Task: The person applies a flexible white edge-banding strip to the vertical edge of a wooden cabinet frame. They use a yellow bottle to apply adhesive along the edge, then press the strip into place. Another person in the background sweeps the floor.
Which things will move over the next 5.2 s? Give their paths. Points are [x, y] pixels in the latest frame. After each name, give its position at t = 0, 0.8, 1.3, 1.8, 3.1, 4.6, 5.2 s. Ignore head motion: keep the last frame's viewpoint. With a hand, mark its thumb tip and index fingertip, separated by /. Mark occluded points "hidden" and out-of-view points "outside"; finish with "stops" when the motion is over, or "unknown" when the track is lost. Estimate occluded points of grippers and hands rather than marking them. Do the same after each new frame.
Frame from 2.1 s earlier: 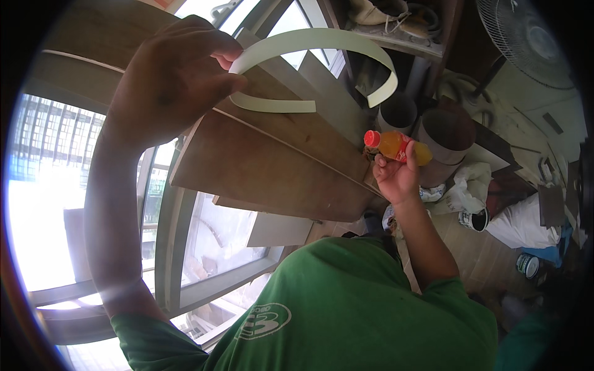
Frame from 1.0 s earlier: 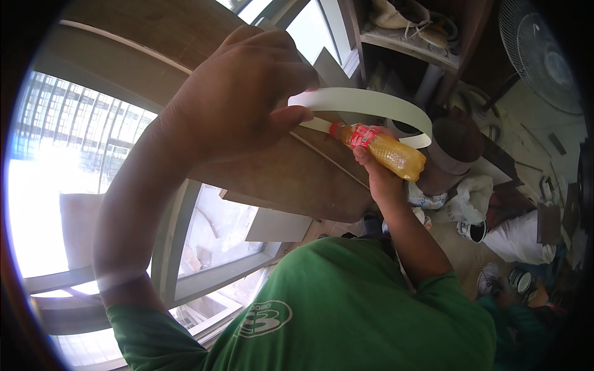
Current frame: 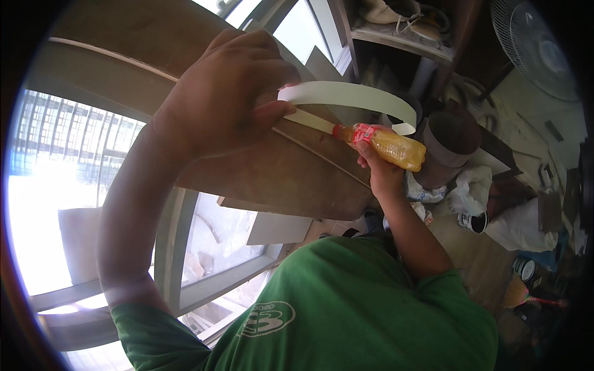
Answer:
curved white edge-banding strip: [327, 92] [306, 86] [315, 96] outside [182, 355] outside outside
yellow glue bottle with red cap: [384, 145] [362, 117] [386, 153] [422, 171] [386, 166] [273, 356] outside
left hand: [277, 107]/[287, 80] [264, 96]/[282, 71] [271, 99]/[290, 76] [205, 45]/[211, 10] [207, 333]/[205, 325] [374, 370]/[373, 367] [425, 361]/[424, 356]
right hand: [361, 143]/[370, 129] [330, 117]/[341, 102] [359, 149]/[370, 135] [434, 166]/[422, 165] [387, 141]/[377, 173] [257, 348]/[272, 351] outside

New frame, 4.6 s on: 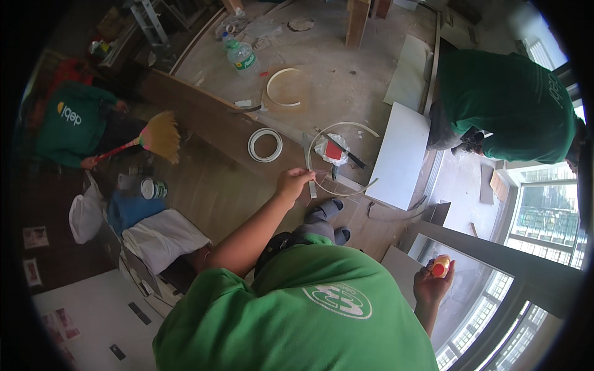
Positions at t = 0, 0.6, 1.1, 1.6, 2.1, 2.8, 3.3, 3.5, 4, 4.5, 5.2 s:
curved white edge-banding strip: [309, 153] [222, 144] [212, 127] [200, 127] [214, 128] [221, 133] stops
yellow glue bottle with red cap: [441, 266] [404, 218] [333, 145] [299, 119] [287, 107] [293, 117] [301, 116] stops
left hand: [312, 174]/[313, 175] [242, 163]/[245, 165] [234, 150]/[236, 153] [225, 150]/[228, 152] [233, 149]/[234, 151] [231, 179]/[221, 178] [241, 215]/[234, 212] [244, 194]/[244, 195] [282, 151]/[282, 168] [331, 152]/[351, 156] [338, 250]/[352, 222]
right hand: [456, 262]/[441, 260] [424, 210]/[406, 212] [361, 143]/[338, 146] [327, 112]/[306, 122] [308, 99]/[294, 113] [299, 114]/[296, 126] [309, 111]/[303, 122] [322, 110]/[312, 119] [346, 97]/[315, 92] [334, 154]/[331, 146] [329, 161]/[332, 146]

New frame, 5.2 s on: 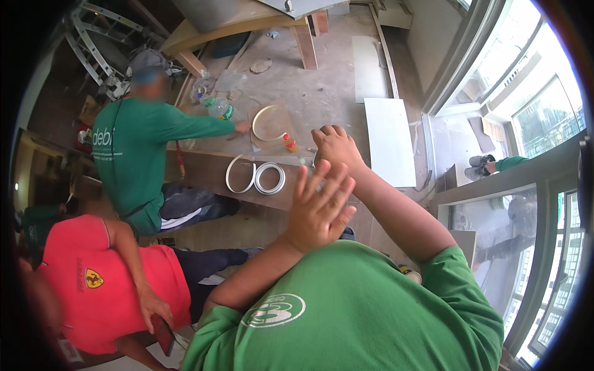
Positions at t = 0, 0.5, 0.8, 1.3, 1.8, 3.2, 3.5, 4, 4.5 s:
left hand: [352, 209]/[348, 174] [361, 181]/[333, 145] [372, 205]/[342, 163] [365, 177]/[345, 148] [342, 156]/[325, 134] [397, 220]/[397, 199] [264, 159]/[260, 151] [318, 175]/[330, 166] [235, 186]/[236, 189]
right hand: [320, 152]/[318, 141] [316, 172]/[323, 153] [323, 162]/[327, 152] [315, 168]/[316, 153] [318, 184]/[311, 157] [312, 186]/[300, 164] [304, 193]/[294, 162] [264, 178]/[262, 168] [230, 165]/[238, 162]

